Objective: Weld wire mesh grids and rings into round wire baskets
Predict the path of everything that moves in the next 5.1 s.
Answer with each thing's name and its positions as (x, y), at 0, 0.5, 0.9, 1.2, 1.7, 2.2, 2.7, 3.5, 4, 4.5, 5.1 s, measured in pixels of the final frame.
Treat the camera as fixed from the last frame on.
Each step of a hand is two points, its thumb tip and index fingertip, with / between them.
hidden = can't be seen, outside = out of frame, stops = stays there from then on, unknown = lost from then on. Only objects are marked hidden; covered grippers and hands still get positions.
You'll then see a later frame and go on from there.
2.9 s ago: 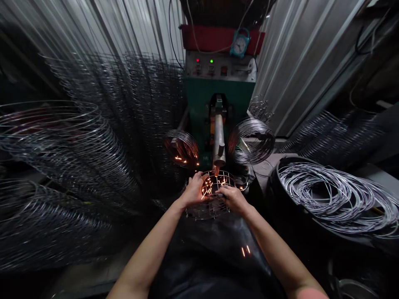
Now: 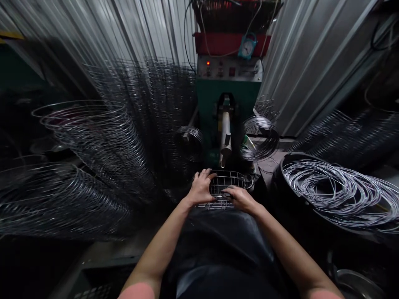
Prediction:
round wire mesh basket: (221, 189) (222, 186) (221, 184) (221, 181) (219, 176) (220, 171) (225, 176) (220, 177) (221, 188) (222, 184) (222, 176)
bunch of short metal rods: (227, 194) (226, 191) (225, 188) (225, 183) (226, 175) (250, 196) (260, 216) (250, 214) (223, 190) (227, 187) (226, 177)
left hand: (214, 198)/(216, 175) (215, 195)/(217, 172) (215, 191)/(216, 169) (217, 187)/(216, 167) (216, 180)/(214, 161) (217, 172)/(212, 157) (218, 180)/(214, 162) (209, 185)/(198, 168) (216, 196)/(214, 174) (216, 190)/(216, 169) (218, 180)/(216, 162)
right hand: (227, 197)/(220, 192) (229, 195)/(221, 192) (228, 190)/(221, 188) (227, 185)/(221, 183) (226, 178)/(221, 175) (247, 188)/(248, 188) (259, 210)/(259, 209) (246, 215)/(243, 211) (222, 191)/(218, 191) (225, 190)/(221, 189) (224, 178)/(221, 177)

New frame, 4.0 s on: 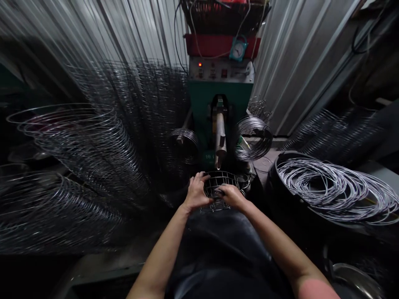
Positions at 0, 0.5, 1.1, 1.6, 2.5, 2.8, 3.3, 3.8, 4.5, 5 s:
round wire mesh basket: (218, 190) (219, 187) (218, 178) (218, 171) (223, 184) (221, 183) (219, 183) (212, 189) (217, 189) (217, 187)
bunch of short metal rods: (219, 192) (223, 189) (223, 178) (245, 204) (257, 225) (258, 236) (256, 236) (235, 205) (223, 192) (221, 189)
left hand: (212, 199)/(210, 176) (213, 192)/(212, 172) (214, 182)/(211, 164) (214, 173)/(209, 158) (218, 187)/(213, 168) (214, 194)/(205, 168) (209, 198)/(195, 176) (208, 198)/(199, 176) (214, 198)/(212, 174) (214, 193)/(211, 171)
right hand: (219, 194)/(215, 194) (221, 193)/(218, 191) (220, 180)/(217, 179) (241, 196)/(241, 195) (250, 223)/(248, 222) (251, 233)/(250, 232) (250, 235)/(250, 233) (231, 212)/(227, 208) (222, 197)/(216, 192) (223, 193)/(216, 189)

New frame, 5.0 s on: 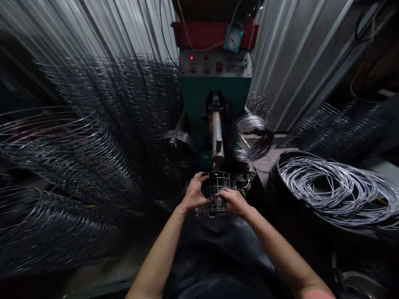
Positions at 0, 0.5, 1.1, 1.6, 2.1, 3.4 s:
round wire mesh basket: (215, 194) (215, 190) (214, 182) (213, 178) (209, 176) (214, 196)
bunch of short metal rods: (220, 196) (222, 189) (240, 208) (245, 213) (250, 229) (220, 201)
left hand: (212, 200)/(208, 177) (213, 193)/(208, 171) (212, 185)/(204, 165) (212, 178)/(203, 162) (203, 187)/(187, 172) (211, 204)/(210, 179)
right hand: (222, 200)/(214, 196) (222, 192)/(215, 189) (235, 201)/(235, 199) (241, 204)/(241, 203) (246, 227)/(245, 225) (220, 204)/(214, 201)

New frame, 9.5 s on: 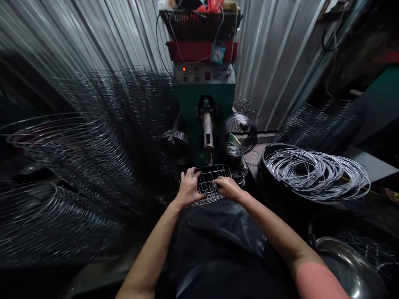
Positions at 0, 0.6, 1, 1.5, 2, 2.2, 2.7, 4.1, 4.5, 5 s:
round wire mesh basket: (209, 184) (210, 183) (209, 178) (210, 176) (208, 170) (207, 168) (205, 168) (213, 180) stops
bunch of short metal rods: (216, 184) (216, 186) (214, 180) (216, 178) (227, 180) (235, 196) (248, 197) (214, 184) (214, 181) (214, 177)
left hand: (202, 194)/(201, 173) (204, 191)/(203, 170) (203, 185)/(202, 166) (204, 182)/(203, 163) (204, 175)/(199, 159) (202, 170)/(198, 156) (198, 181)/(185, 159) (206, 187)/(202, 168) (206, 184)/(203, 165) (205, 180)/(203, 162)
right hand: (214, 186)/(211, 186) (219, 189)/(212, 187) (216, 183)/(210, 182) (217, 179)/(211, 178) (222, 179)/(221, 175) (234, 197)/(231, 193) (246, 193)/(246, 192) (215, 188)/(209, 184) (214, 184)/(210, 182) (212, 178)/(209, 177)

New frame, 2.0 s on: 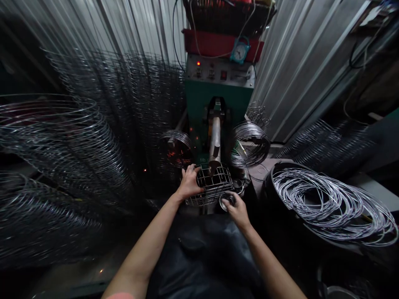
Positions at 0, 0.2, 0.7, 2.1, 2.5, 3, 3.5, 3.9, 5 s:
round wire mesh basket: (209, 184) (209, 181) (206, 180) (213, 197) (213, 196) (211, 193) (211, 182) (210, 179) hidden
bunch of short metal rods: (229, 199) (236, 218) (251, 222) (214, 203) (214, 198) (215, 194) (228, 204) (237, 219) (248, 242)
left hand: (203, 189)/(201, 169) (202, 183)/(200, 165) (196, 194)/(184, 167) (204, 204)/(203, 181) (204, 201)/(205, 178) (204, 194)/(204, 174) (205, 185)/(202, 167) (206, 180)/(200, 163) unknown
right hand: (224, 198)/(223, 192) (235, 219)/(231, 213) (248, 216)/(248, 214) (214, 207)/(208, 202) (214, 202)/(210, 199) (212, 194)/(209, 192) (223, 204)/(222, 203) (234, 211)/(233, 208) (242, 238)/(240, 236)

